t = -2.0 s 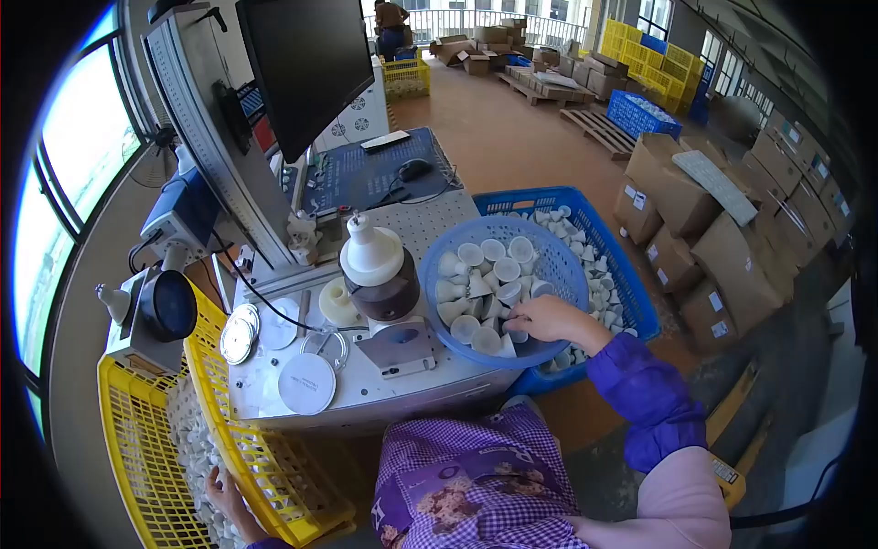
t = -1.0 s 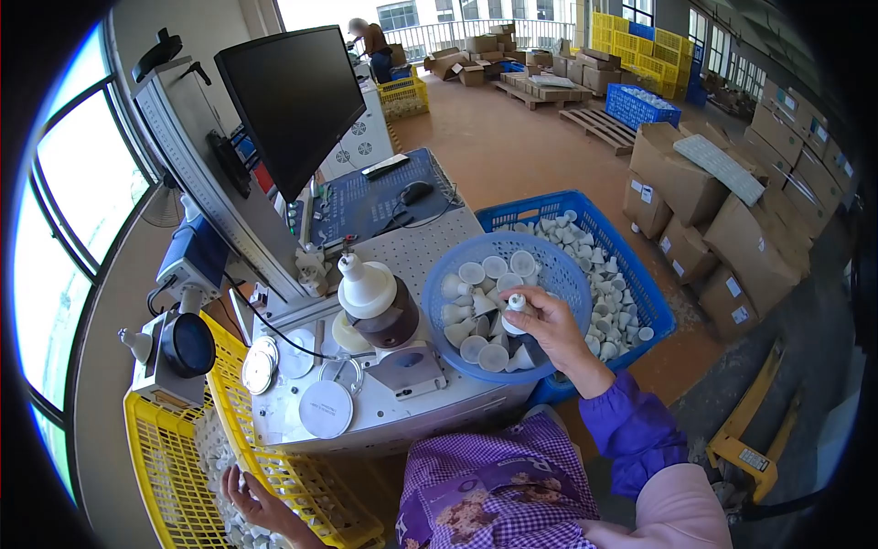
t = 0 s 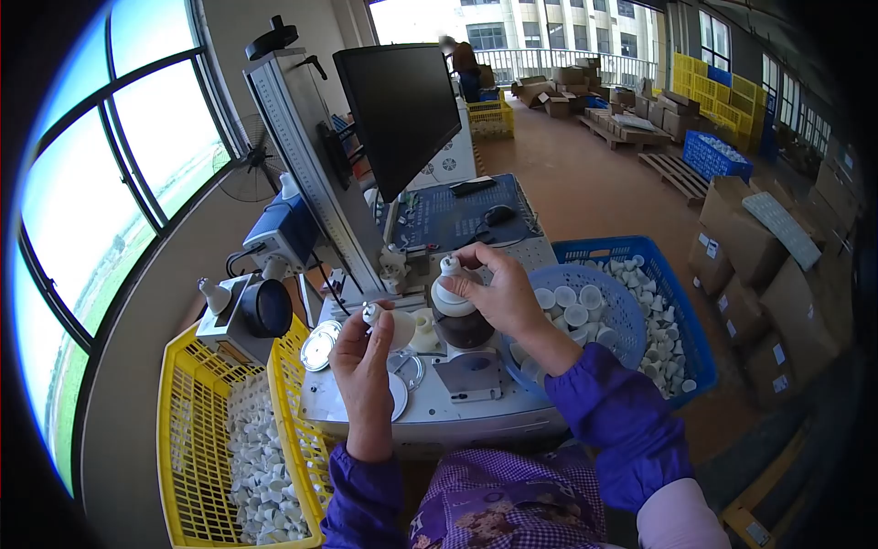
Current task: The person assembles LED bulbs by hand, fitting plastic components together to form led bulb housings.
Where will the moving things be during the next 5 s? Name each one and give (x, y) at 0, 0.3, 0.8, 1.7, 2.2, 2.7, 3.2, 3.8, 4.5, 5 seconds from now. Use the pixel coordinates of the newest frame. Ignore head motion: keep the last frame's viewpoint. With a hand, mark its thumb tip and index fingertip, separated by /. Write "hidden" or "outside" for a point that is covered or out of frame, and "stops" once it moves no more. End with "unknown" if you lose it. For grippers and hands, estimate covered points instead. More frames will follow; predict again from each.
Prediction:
white bulb housing: (388, 324) (407, 374) (434, 391) (452, 428) (458, 426) (413, 366) (423, 274) (385, 372) (398, 398) (420, 432)
white bulb housing: (451, 279) (452, 278) (452, 277) (454, 275) (454, 275) (454, 275) (450, 271) (411, 355) (427, 385) (447, 417)
white bulb housing: hidden hidden hidden (596, 359) (582, 357) (575, 337) (516, 280) (451, 277) stops
left hand: (381, 317)/(387, 305) (403, 368)/(402, 356) (430, 385)/(431, 375) (451, 419)/(454, 413) (455, 418)/(458, 411) (441, 350)/(430, 337) (453, 269)/(430, 259) (406, 352)/(396, 342) (423, 382)/(414, 373) (442, 415)/(438, 407)
right hand: (442, 282)/(453, 263) (441, 282)/(456, 266) (442, 283)/(454, 263) (609, 365)/(595, 352) (585, 364)/(582, 344) (577, 335)/(576, 326) (516, 274)/(517, 261) (439, 278)/(452, 262) (482, 273)/(490, 252) (577, 384)/(569, 369)

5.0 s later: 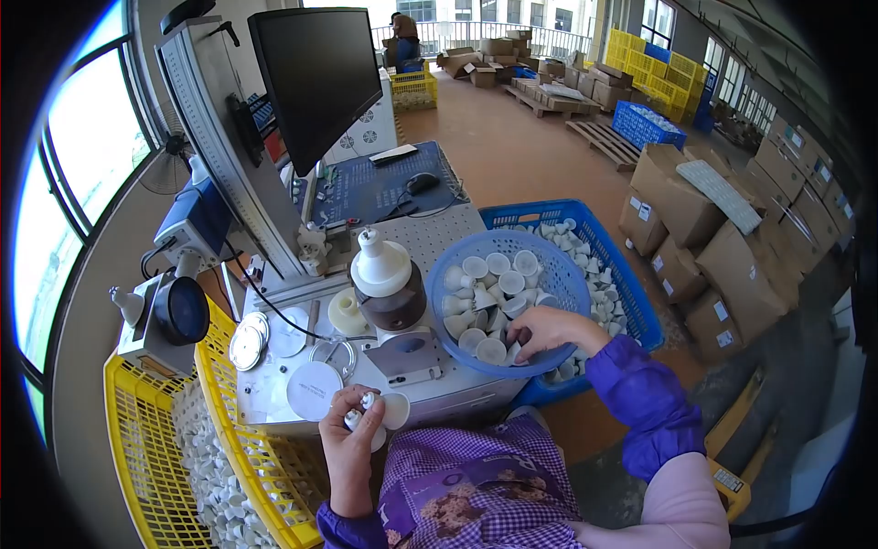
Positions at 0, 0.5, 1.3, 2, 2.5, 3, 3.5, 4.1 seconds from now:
white bulb housing: (362, 428) (373, 432) (367, 314) (272, 389) (308, 412) (232, 453) hidden hidden
white bulb housing: (388, 409) (398, 413) (408, 304) (309, 362) (339, 388) (238, 423) hidden hidden
white bulb housing: (373, 250) (373, 250) (373, 250) (298, 398) (328, 420) hidden hidden hidden
white bulb housing: hidden (532, 317) (512, 309) (375, 253) stops
left hand: (382, 407)/(376, 399) (389, 407)/(385, 399) (402, 295)/(382, 279) (292, 361)/(290, 348) (326, 387)/(324, 374) (220, 427)/(223, 417) (214, 471)/(211, 470) (289, 439)/(284, 430)
right hand: (522, 355)/(511, 340) (530, 328)/(520, 304) (511, 316)/(506, 297) (361, 260)/(373, 237) (363, 259)/(374, 239) (488, 279)/(491, 275) (511, 364)/(503, 347) (527, 325)/(524, 305)

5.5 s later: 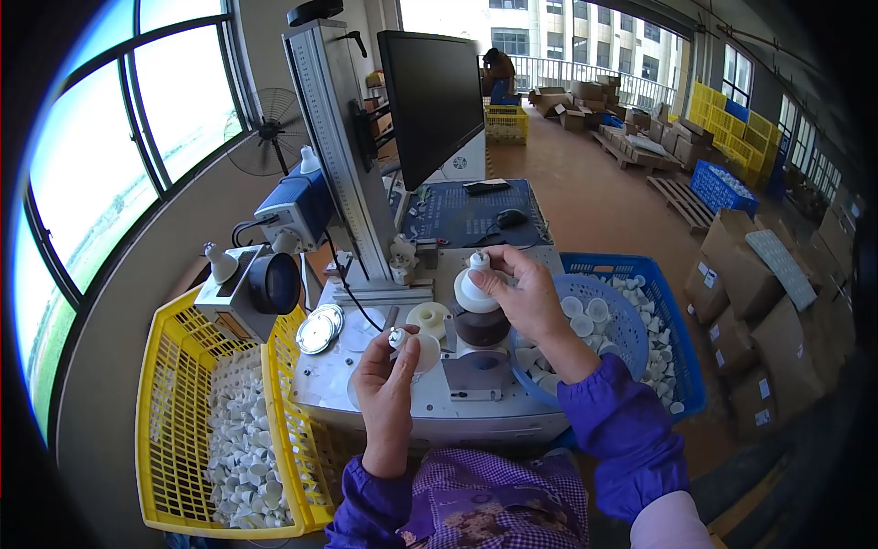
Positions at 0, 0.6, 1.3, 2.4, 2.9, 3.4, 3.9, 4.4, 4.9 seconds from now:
white bulb housing: (414, 349) (444, 375) (458, 408) (475, 430) (458, 285) (389, 352) (402, 393) (413, 411) (421, 423)
white bulb housing: (479, 273) (479, 273) (478, 271) (478, 271) (481, 272) (425, 332) (435, 378) (444, 398) (450, 409)
white bulb housing: hidden hidden hidden (580, 344) (564, 360) (478, 270) stops
left hand: (411, 343)/(409, 328) (445, 368)/(444, 356) (458, 400)/(458, 391) (501, 407)/(491, 419) (489, 282)/(465, 258) (425, 333)/(409, 319) (435, 378)/(424, 365) (445, 397)/(437, 387) (454, 407)/(445, 399)
right hand: (472, 274)/(476, 260) (469, 276)/(482, 259) (543, 374)/(561, 369) (593, 343)/(579, 330) (560, 355)/(556, 335) (478, 267)/(471, 252) (469, 280)/(487, 261) (482, 275)/(470, 265) (498, 270)/(489, 256)

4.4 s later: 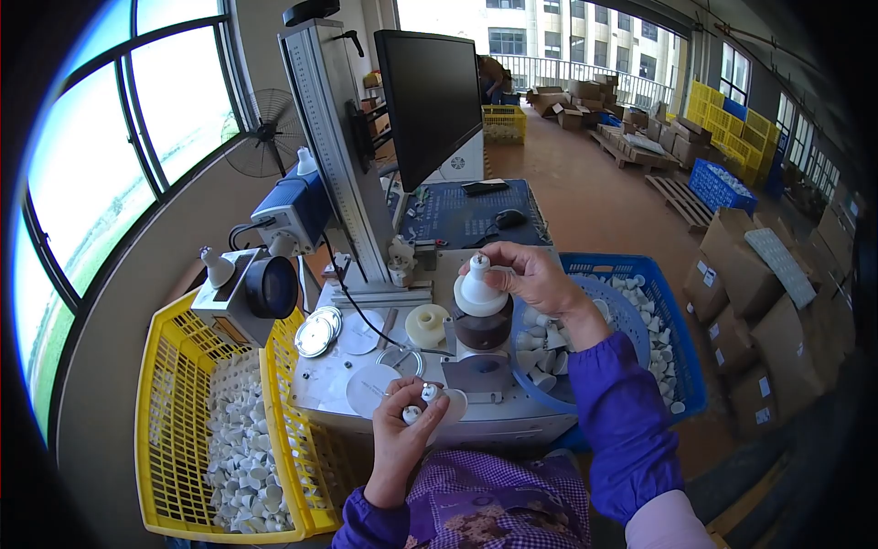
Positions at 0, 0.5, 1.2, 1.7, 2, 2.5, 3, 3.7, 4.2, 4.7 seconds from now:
white bulb housing: (413, 416) (423, 427) (437, 446) (443, 452) (454, 452) (474, 293) (366, 376) (399, 419) (405, 439) (396, 454)
white bulb housing: (444, 402) (451, 413) (461, 430) (468, 437) (483, 439) (506, 291) (405, 350) (433, 400) (430, 420) (418, 434)
white bulb housing: (480, 276) (479, 275) (477, 274) (477, 274) (477, 274) (433, 329) (385, 388) (417, 429) hidden hidden
white bulb housing: hidden hidden hidden (569, 357) (572, 354) (585, 318) (481, 273) stops
left hand: (445, 401)/(437, 392) (454, 411)/(446, 403) (462, 429)/(457, 420) (468, 436)/(463, 428) (487, 439)/(480, 428) (512, 280)/(494, 268) (396, 350)/(396, 343) (424, 399)/(426, 392) (425, 421)/(426, 411) (409, 434)/(409, 417)
right hand: (482, 278)/(470, 267) (498, 273)/(489, 258) (576, 380)/(582, 366) (577, 359)/(579, 347) (581, 355)/(580, 342) (596, 310)/(595, 302) (476, 272)/(475, 255) (475, 274)/(476, 261) (564, 293)/(563, 284) (579, 360)/(575, 356)

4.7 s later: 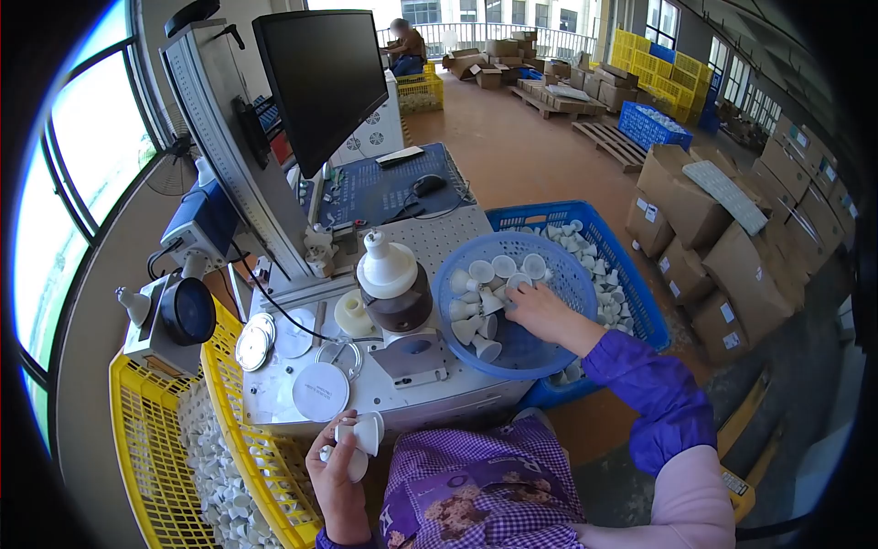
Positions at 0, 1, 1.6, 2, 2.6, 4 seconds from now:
white bulb housing: (379, 251) (379, 251) (381, 252) (314, 332) (360, 384) (449, 434)
white bulb housing: hidden (511, 309) (461, 261) (383, 256) (387, 254) (375, 256)
left hand: (349, 437)/(348, 418) (217, 472)/(203, 468) (393, 249)/(367, 238) (309, 327)/(301, 311) (359, 379)/(352, 368) (447, 423)/(444, 419)
right hand: (520, 320)/(515, 317) (507, 307)/(511, 292) (458, 263)/(459, 242) (370, 259)/(376, 239) (369, 259)/(380, 238) (499, 316)/(502, 303)

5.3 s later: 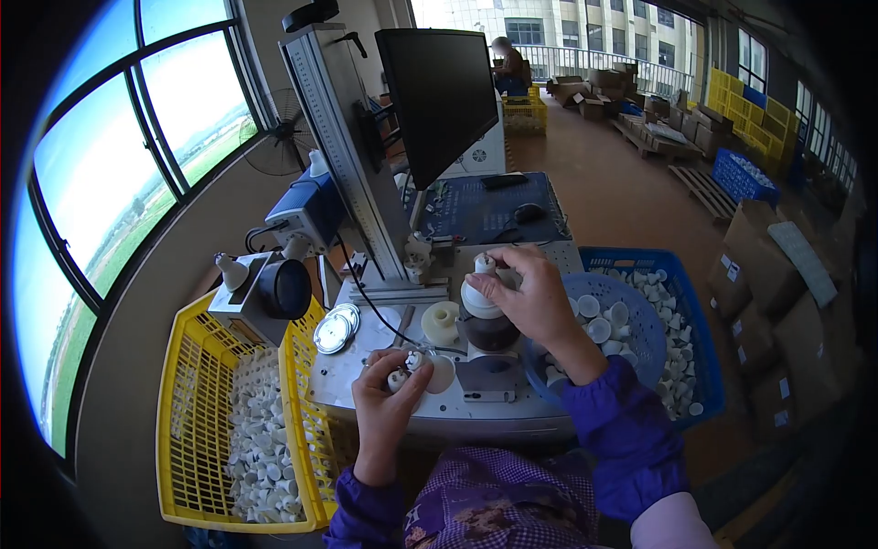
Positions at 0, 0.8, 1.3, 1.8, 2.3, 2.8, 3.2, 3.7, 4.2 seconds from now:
white bulb housing: (399, 382) (430, 420) (438, 427) (446, 438) (461, 446) (462, 445) (468, 398) (417, 306) (371, 395)
white bulb housing: (431, 371) (467, 411) (473, 419) (477, 432) (492, 442) (499, 437) (512, 384) (469, 291) (412, 373)
white bulb housing: (484, 277) (488, 278) (486, 278) (487, 276) (487, 276) (487, 276) (487, 276) (438, 326) (396, 402)
white bulb housing: hidden hidden hidden hidden (557, 313) (575, 334) (594, 330) (516, 273) (491, 277)
left hand: (425, 367)/(413, 354) (458, 410)/(452, 403) (466, 419)/(459, 413) (471, 430)/(468, 426) (486, 440)/(481, 433) (494, 439)/(489, 425) (506, 393)/(498, 373) (459, 291)/(456, 278) (394, 377)/(396, 364)
right hand: (474, 277)/(493, 257) (468, 281)/(490, 269) (468, 281)/(489, 268) (550, 310)/(559, 294) (561, 318)/(565, 303) (581, 329)/(584, 321) (603, 320)/(602, 317) (511, 265)/(518, 247) (470, 281)/(489, 263)

